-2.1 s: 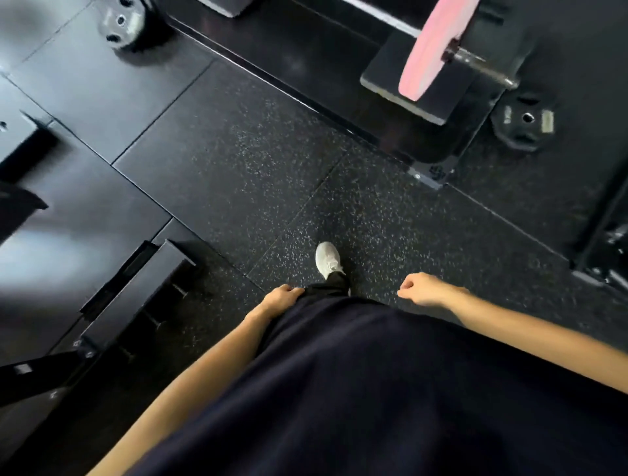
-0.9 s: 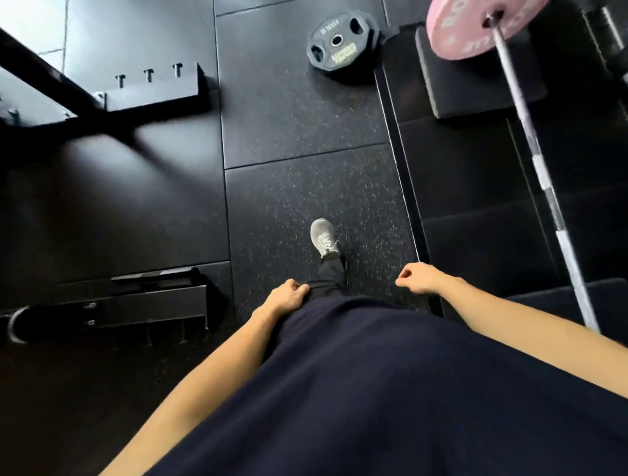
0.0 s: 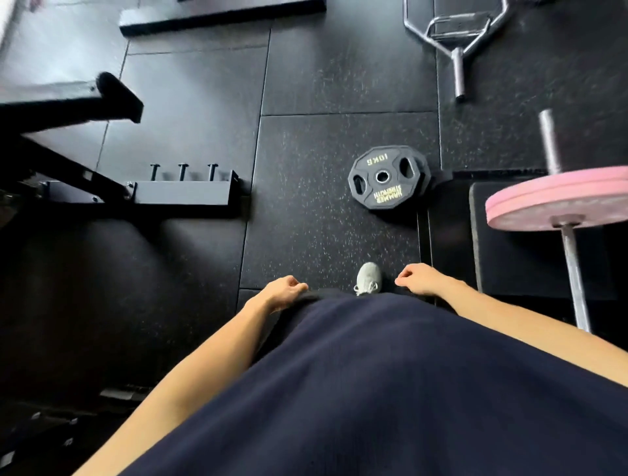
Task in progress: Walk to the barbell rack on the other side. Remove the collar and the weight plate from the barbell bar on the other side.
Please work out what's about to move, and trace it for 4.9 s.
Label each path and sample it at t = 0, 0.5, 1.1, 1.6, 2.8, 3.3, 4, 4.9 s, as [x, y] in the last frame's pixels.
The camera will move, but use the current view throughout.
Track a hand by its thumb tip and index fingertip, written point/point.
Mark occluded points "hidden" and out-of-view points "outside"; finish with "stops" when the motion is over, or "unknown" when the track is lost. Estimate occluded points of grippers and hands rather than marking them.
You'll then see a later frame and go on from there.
left hand: [305, 280]/[297, 285] [290, 150]/[288, 161] [255, 17]/[253, 35] outside outside outside outside outside
right hand: [395, 276]/[399, 278] [368, 141]/[373, 145] [321, 1]/[326, 5] outside outside outside outside outside

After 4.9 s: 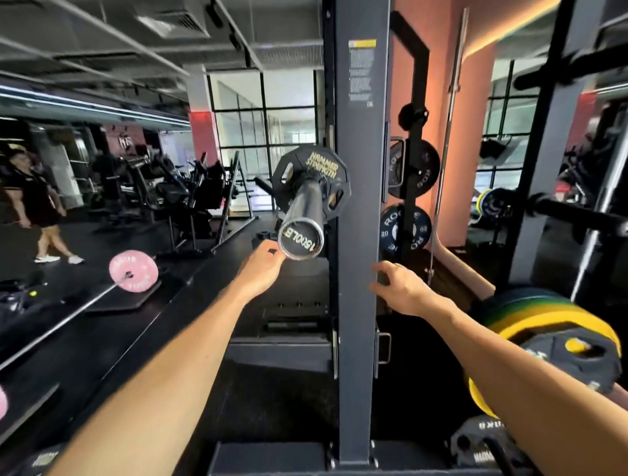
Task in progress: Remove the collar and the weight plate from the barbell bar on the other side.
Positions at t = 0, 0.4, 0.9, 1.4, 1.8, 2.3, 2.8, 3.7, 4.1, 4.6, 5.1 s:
black barbell collar: [312, 183] [312, 183] [312, 183] [312, 180] [313, 178] [312, 177] [312, 179] [313, 183] [309, 197] [306, 232] [283, 287]
left hand: [287, 250]/[283, 249] [277, 189]/[278, 197] [284, 173]/[288, 178] [296, 173]/[300, 181] [303, 165]/[305, 170] [305, 161]/[295, 176] [313, 169]/[301, 176] [310, 177]/[308, 191] [308, 186]/[304, 195] [296, 205]/[312, 224] [278, 247]/[293, 261]
right hand: [369, 285]/[373, 268] [367, 213]/[371, 198] [338, 178]/[338, 172] [332, 188]/[324, 177] [337, 192]/[328, 195] [308, 161]/[329, 176] [315, 162]/[324, 174] [337, 178]/[331, 194] [341, 188]/[334, 210] [354, 208]/[343, 243] [352, 263]/[331, 303]

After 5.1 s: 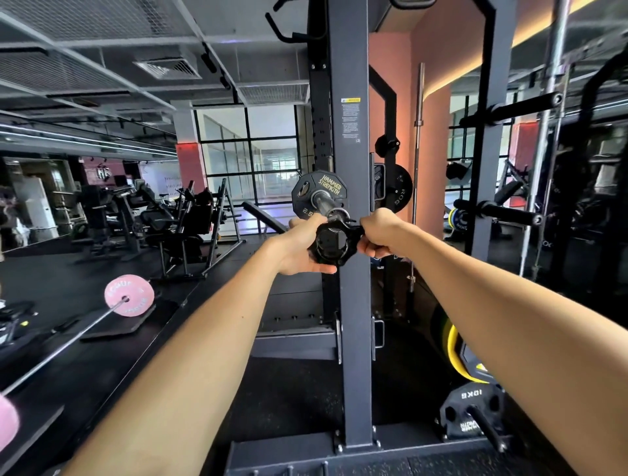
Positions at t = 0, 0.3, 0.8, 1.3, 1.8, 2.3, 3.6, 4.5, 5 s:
black barbell collar: [335, 241] [299, 258] [286, 272] [246, 275] [239, 289] [245, 317] [250, 328] stops
left hand: [331, 221]/[331, 235] [300, 250]/[292, 252] [283, 286]/[271, 275] [250, 292]/[240, 263] [242, 301]/[233, 282] [246, 327]/[240, 312] [245, 304]/[237, 292] [287, 242]/[273, 224] [314, 217]/[302, 197]
right hand: [368, 228]/[361, 246] [325, 241]/[327, 252] [296, 253]/[299, 267] [260, 257]/[259, 274] [248, 280]/[248, 291] [253, 313]/[251, 317] [255, 297]/[260, 286] [296, 245]/[306, 232] [341, 210]/[346, 192]

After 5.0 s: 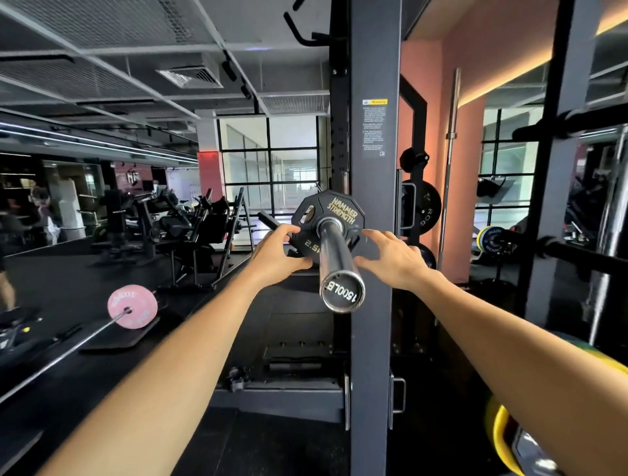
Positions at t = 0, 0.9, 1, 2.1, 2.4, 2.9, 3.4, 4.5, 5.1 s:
black 2.5 kg Hammer Strength plate: [329, 227] [330, 230] [330, 230] [342, 289] [377, 332] outside outside outside outside
left hand: [315, 260]/[301, 230] [303, 214]/[296, 206] [302, 216]/[296, 213] [271, 267]/[269, 261] [294, 307]/[299, 291] [524, 225]/[504, 206] outside outside outside
right hand: [355, 253]/[363, 225] [358, 238]/[363, 229] [361, 236]/[365, 227] [411, 278]/[402, 258] [464, 318]/[446, 293] outside outside outside outside

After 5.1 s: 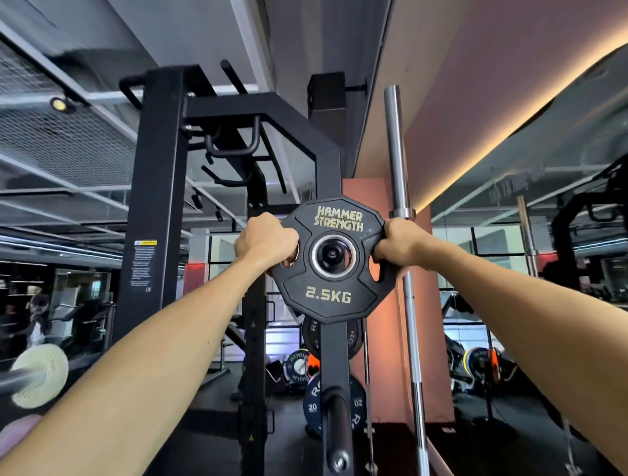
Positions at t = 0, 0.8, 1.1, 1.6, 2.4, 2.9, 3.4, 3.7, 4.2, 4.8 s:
left hand: [287, 250]/[288, 254] [301, 252]/[299, 251] [302, 254]/[302, 254] [305, 252]/[300, 253] [277, 345]/[261, 326] [94, 382]/[62, 359] outside outside outside outside/[1, 345]
right hand: [376, 255]/[378, 251] [365, 257]/[362, 258] [362, 257]/[357, 256] [359, 257]/[358, 258] [319, 341]/[327, 321] [162, 372]/[179, 338] outside outside outside [43, 369]/[68, 356]

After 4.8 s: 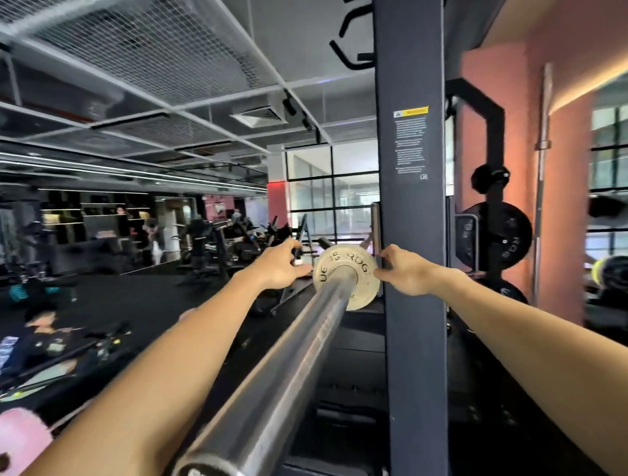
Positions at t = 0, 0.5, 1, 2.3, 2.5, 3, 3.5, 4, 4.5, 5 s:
small cream Rogue plate: [346, 277] [345, 278] [327, 311] outside hidden hidden hidden outside outside outside
left hand: [313, 265]/[300, 244] [331, 266]/[324, 265] [305, 293]/[304, 285] [421, 463]/[392, 447] outside unknown
right hand: [375, 270]/[381, 256] [360, 276]/[368, 277] [351, 308]/[364, 310] unknown

